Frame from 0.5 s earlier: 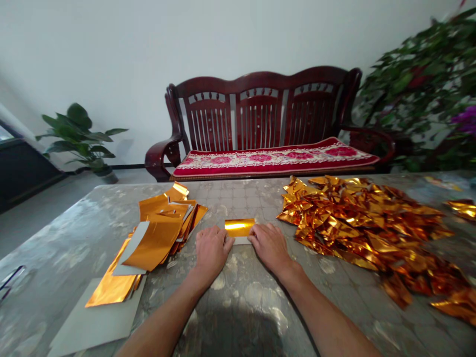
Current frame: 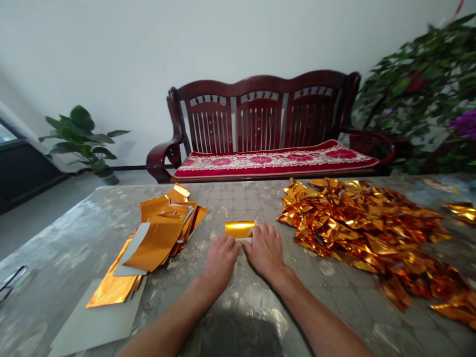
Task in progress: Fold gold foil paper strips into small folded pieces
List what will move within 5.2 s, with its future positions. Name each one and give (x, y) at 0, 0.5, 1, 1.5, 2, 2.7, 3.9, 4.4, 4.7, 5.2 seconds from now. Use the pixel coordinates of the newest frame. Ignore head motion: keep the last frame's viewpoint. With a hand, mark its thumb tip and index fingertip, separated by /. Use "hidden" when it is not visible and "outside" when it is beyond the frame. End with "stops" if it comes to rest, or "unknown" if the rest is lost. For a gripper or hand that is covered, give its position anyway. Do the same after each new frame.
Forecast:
gold foil paper sheet with grey back: (239, 231) (240, 232) (241, 233) (240, 235) (238, 235) (238, 244) (241, 252) (241, 254) (241, 254) (241, 257)
left hand: (238, 251)/(240, 249) (228, 257)/(235, 246) (228, 247)/(229, 248) (228, 242)/(226, 233) (233, 248)/(233, 238) (225, 232)/(228, 233) (228, 242)/(229, 227) (227, 234)/(228, 226) (229, 242)/(233, 240) (230, 247)/(231, 243)
right hand: (246, 239)/(252, 236) (256, 236)/(257, 235) (256, 240)/(253, 241) (251, 242)/(251, 241) (249, 244)/(248, 241) (252, 236)/(249, 226) (256, 238)/(251, 230) (254, 238)/(247, 238) (254, 240)/(247, 242) (255, 241)/(248, 243)

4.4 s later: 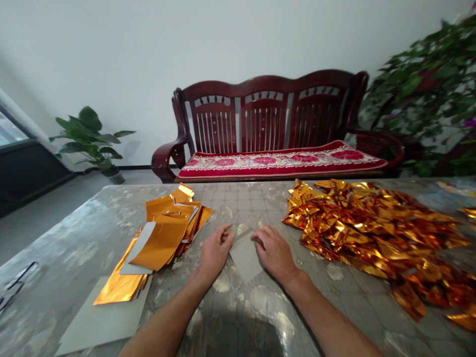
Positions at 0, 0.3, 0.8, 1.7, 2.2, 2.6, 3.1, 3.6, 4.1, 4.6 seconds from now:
gold foil paper sheet with grey back: (246, 256) (246, 255) (246, 259) (245, 258) (245, 258) (246, 255) (238, 239) (233, 224) (240, 219) (240, 221)
left hand: (232, 235)/(232, 226) (234, 243)/(238, 241) (235, 248)/(236, 244) (234, 249)/(235, 253) (231, 248)/(233, 249) (228, 250)/(231, 233) (220, 240)/(227, 240) (220, 238)/(224, 238) (229, 244)/(240, 241) (226, 243)/(239, 238)
right hand: (259, 240)/(252, 239) (259, 242)/(252, 244) (260, 243)/(253, 245) (261, 246)/(254, 248) (256, 242)/(254, 245) (262, 242)/(255, 242) (265, 241)/(259, 244) (256, 235)/(253, 230) (251, 235)/(249, 224) (256, 231)/(254, 230)

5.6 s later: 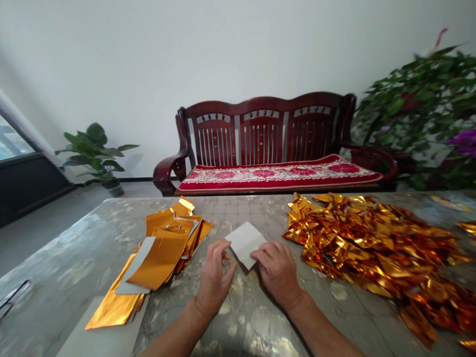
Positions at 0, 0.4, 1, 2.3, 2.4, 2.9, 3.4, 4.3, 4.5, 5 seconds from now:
left hand: (231, 261)/(232, 245) (241, 268)/(244, 271) (236, 263)/(234, 269) (230, 260)/(229, 268) (230, 260)/(228, 267) (229, 262)/(226, 267) (230, 262)/(225, 268) (231, 262)/(225, 267) (231, 262)/(224, 264) (241, 271)/(246, 264)
right hand: (261, 255)/(253, 256) (250, 264)/(250, 268) (256, 255)/(261, 263) (256, 256)/(264, 263) (256, 256)/(264, 262) (256, 257)/(265, 264) (259, 257)/(265, 265) (260, 258)/(264, 264) stops

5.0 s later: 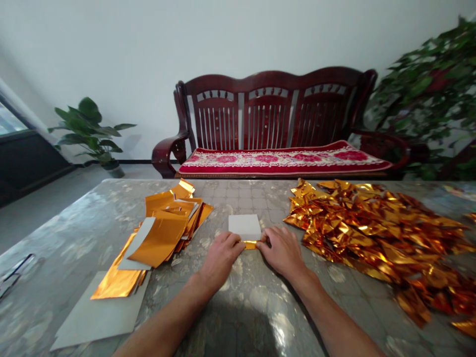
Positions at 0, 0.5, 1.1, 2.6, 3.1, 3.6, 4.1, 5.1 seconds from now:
left hand: (241, 252)/(246, 246) (242, 260)/(249, 248) (233, 262)/(237, 257) (239, 238)/(236, 238) (239, 239)/(236, 238) (238, 240)/(233, 234) (235, 235)/(227, 235) (237, 248)/(238, 252)
right hand: (259, 242)/(264, 243) (253, 242)/(258, 234) (266, 239)/(266, 231) (260, 232)/(261, 229) (258, 233)/(258, 223) (260, 232)/(259, 224) (249, 237)/(249, 227) (251, 247)/(252, 250)

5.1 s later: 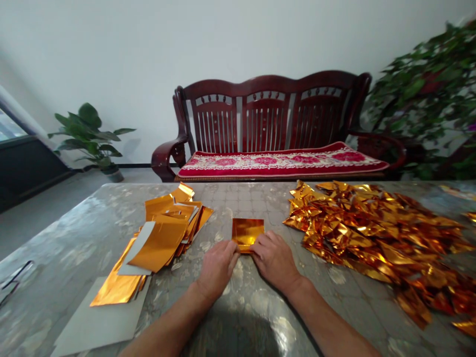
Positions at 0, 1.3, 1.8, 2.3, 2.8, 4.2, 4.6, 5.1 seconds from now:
left hand: (237, 251)/(238, 255) (236, 244)/(233, 241) (235, 246)/(233, 246) (235, 245)/(234, 246) (235, 244)/(234, 241) (236, 263)/(244, 249) (233, 263)/(242, 249) (230, 265)/(239, 252)
right hand: (251, 250)/(252, 253) (261, 246)/(261, 246) (262, 245)/(260, 245) (261, 245)/(259, 248) (261, 246)/(259, 246) (252, 256)/(248, 254) (269, 260)/(258, 253) (271, 247)/(270, 243)

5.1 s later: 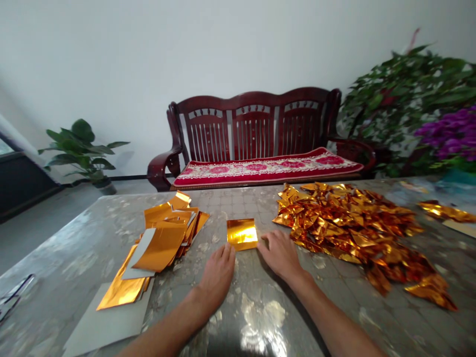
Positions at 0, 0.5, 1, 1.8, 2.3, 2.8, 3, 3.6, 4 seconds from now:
left hand: (227, 262)/(235, 250) (231, 252)/(232, 254) (232, 249)/(227, 245) (249, 239)/(243, 237) (238, 244)/(243, 238) (234, 253)/(239, 249) (234, 257)/(238, 255) (233, 251)/(231, 257) (231, 248)/(227, 255)
right hand: (263, 242)/(262, 240) (258, 242)/(254, 231) (254, 244)/(256, 230) (257, 236)/(256, 236) (254, 241)/(250, 238) (248, 249)/(246, 249) (248, 254)/(246, 255) (253, 248)/(252, 252) (255, 247)/(255, 249)

